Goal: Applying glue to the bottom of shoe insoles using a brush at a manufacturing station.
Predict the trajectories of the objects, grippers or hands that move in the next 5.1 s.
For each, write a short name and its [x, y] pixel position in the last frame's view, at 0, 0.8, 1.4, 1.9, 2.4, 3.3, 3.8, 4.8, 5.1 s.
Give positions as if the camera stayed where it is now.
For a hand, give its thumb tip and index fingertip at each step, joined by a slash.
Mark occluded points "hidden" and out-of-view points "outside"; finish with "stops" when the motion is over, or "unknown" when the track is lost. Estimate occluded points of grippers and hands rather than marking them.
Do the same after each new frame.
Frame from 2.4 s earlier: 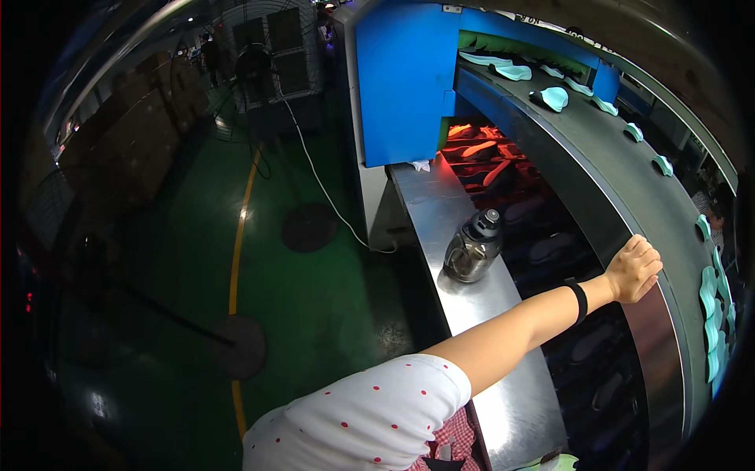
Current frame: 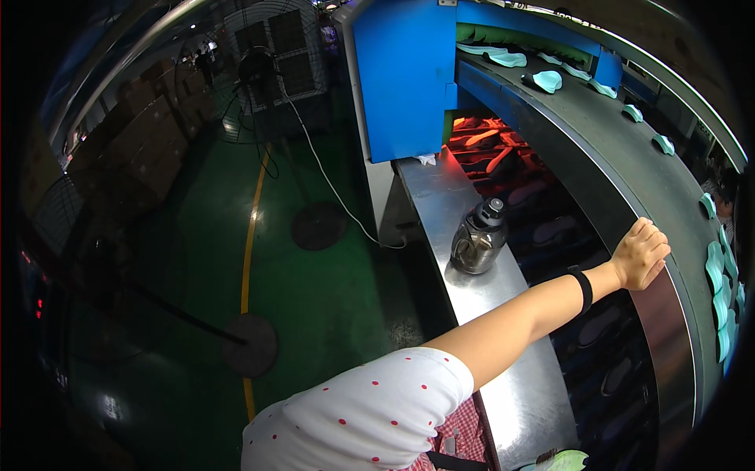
black-handled glue brush: hidden hidden outside outside [552, 470] [543, 449] [532, 428] outside outside
turquoise shoe sole: [714, 266] [714, 266] [714, 266] [713, 240] [660, 266] [524, 420] [528, 405] [557, 386] [564, 379]
right hand: outside outside outside outside outside/[559, 463] [544, 446]/[550, 438] [527, 423]/[539, 415] [506, 467]/[519, 458] [506, 470]/[519, 461]

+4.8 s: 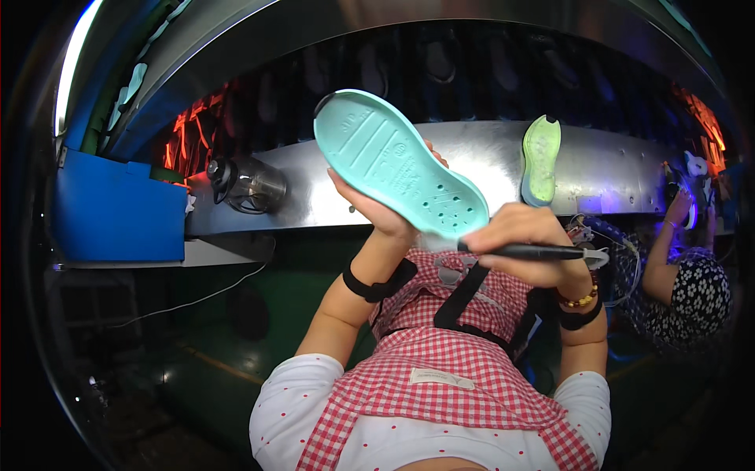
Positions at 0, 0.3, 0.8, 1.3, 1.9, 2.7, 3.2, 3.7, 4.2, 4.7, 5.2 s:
black-handled glue brush: [505, 250] [507, 248] [502, 211] [498, 235] [505, 237] [476, 202] [477, 230] [509, 200] [505, 250] [486, 206] [474, 221]
turquoise shoe sole: [399, 165] [382, 158] [381, 140] [463, 127] [467, 184] [447, 183] [437, 187] [419, 182] [412, 199] [429, 205] [418, 209]
left hand: [333, 167]/[412, 132] [305, 176]/[391, 121] [300, 150]/[384, 98] [405, 160]/[444, 144] [439, 174]/[470, 180] [423, 160]/[445, 163] [408, 164]/[430, 165] [360, 168]/[398, 171] [339, 181]/[383, 185] [379, 178]/[440, 170] [352, 183]/[425, 157]
right hand: [490, 262]/[480, 245] [496, 262]/[485, 245] [506, 226]/[497, 206] [493, 250]/[481, 230] [497, 242]/[487, 229] [474, 220]/[464, 212] [512, 204]/[506, 196] [506, 218]/[495, 205] [504, 261]/[494, 248] [471, 216]/[467, 200] [462, 236]/[452, 218]

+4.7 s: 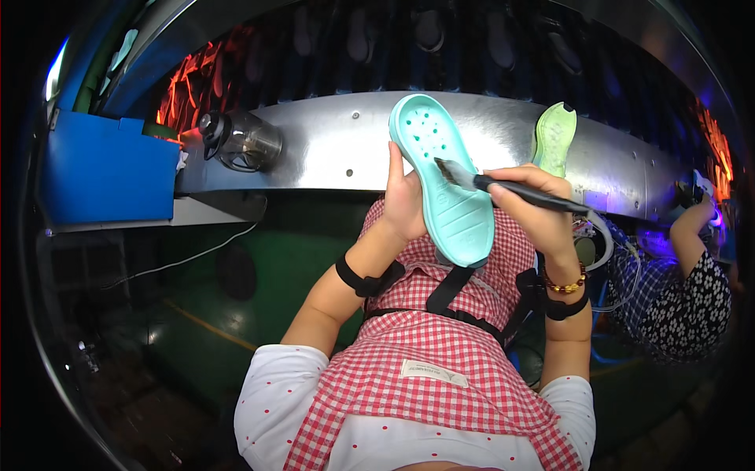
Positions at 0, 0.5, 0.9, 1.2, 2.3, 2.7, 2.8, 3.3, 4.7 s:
black-handled glue brush: [510, 188] [500, 203] [508, 252] [509, 241] [510, 258] [521, 245] [522, 257] [542, 232] [579, 204]
turquoise shoe sole: [442, 179] [429, 181] [386, 151] [379, 132] [441, 96] [497, 178] [481, 189] [459, 185] [145, 21]
left hand: [387, 142]/[458, 141] [356, 143]/[446, 122] [307, 137]/[389, 95] [290, 124]/[385, 78] [373, 99]/[442, 87] [459, 144]/[483, 161] [460, 156]/[477, 172] [439, 164]/[451, 173] outside
right hand: [491, 197]/[488, 178] [483, 219]/[475, 195] [490, 267]/[480, 250] [498, 247]/[489, 227] [503, 265]/[496, 244] [517, 254]/[502, 245] [523, 260]/[505, 252] [534, 243]/[523, 226] [584, 203]/[577, 187]

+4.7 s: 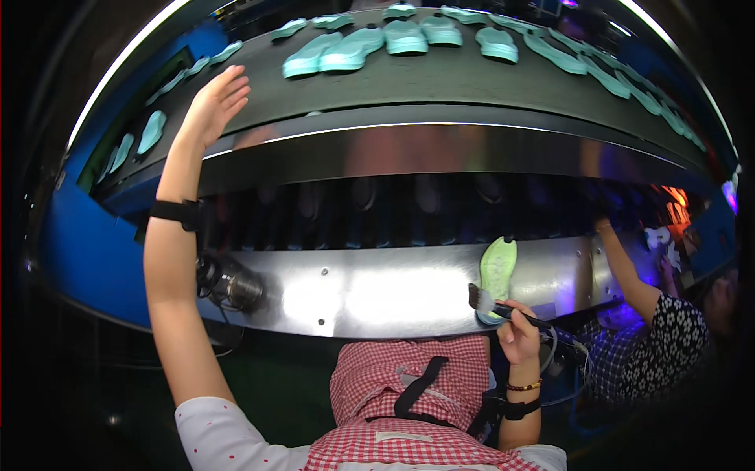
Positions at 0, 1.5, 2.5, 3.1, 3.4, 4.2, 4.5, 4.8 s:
black-handled glue brush: [513, 314] [505, 300] [488, 313] [441, 323] [471, 294] [482, 348] [487, 331] [472, 319]
turquoise shoe sole: [310, 55] [453, 53] [421, 313] [406, 300] [419, 317] [362, 266] [363, 260] [367, 254]
left hand: [230, 70]/[242, 71] [451, 55]/[444, 56] [371, 292]/[432, 291] [366, 282]/[414, 276] [366, 285]/[430, 283] [291, 267]/[378, 233] [286, 262]/[375, 223] [292, 247]/[383, 218]
right hand: [517, 313]/[509, 301] [510, 300]/[502, 291] [491, 311]/[484, 298] [434, 327]/[429, 312] [454, 314]/[446, 298] [463, 357]/[457, 340] [468, 354]/[459, 338] [467, 340]/[457, 322]

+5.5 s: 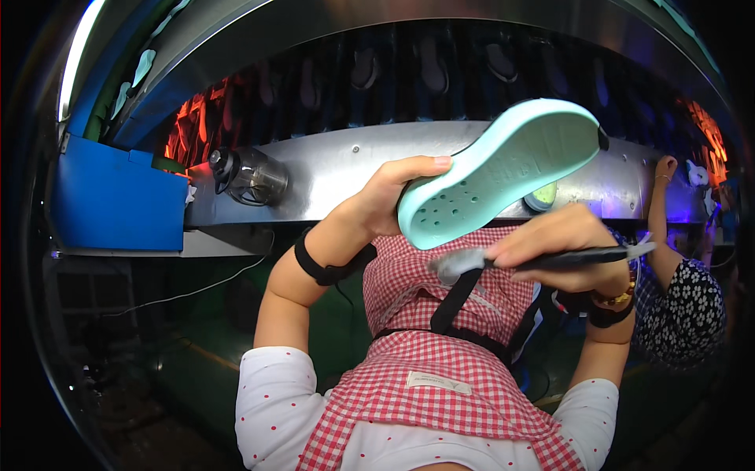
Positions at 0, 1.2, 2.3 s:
black-handled glue brush: [531, 260] [499, 227] [500, 225]
turquoise shoe sole: [500, 171] [448, 218] [436, 144]
left hand: [441, 154]/[479, 171] [398, 173]/[466, 177] [378, 157]/[434, 133]
right hand: [517, 271]/[505, 255] [490, 235]/[488, 222] [507, 235]/[494, 217]

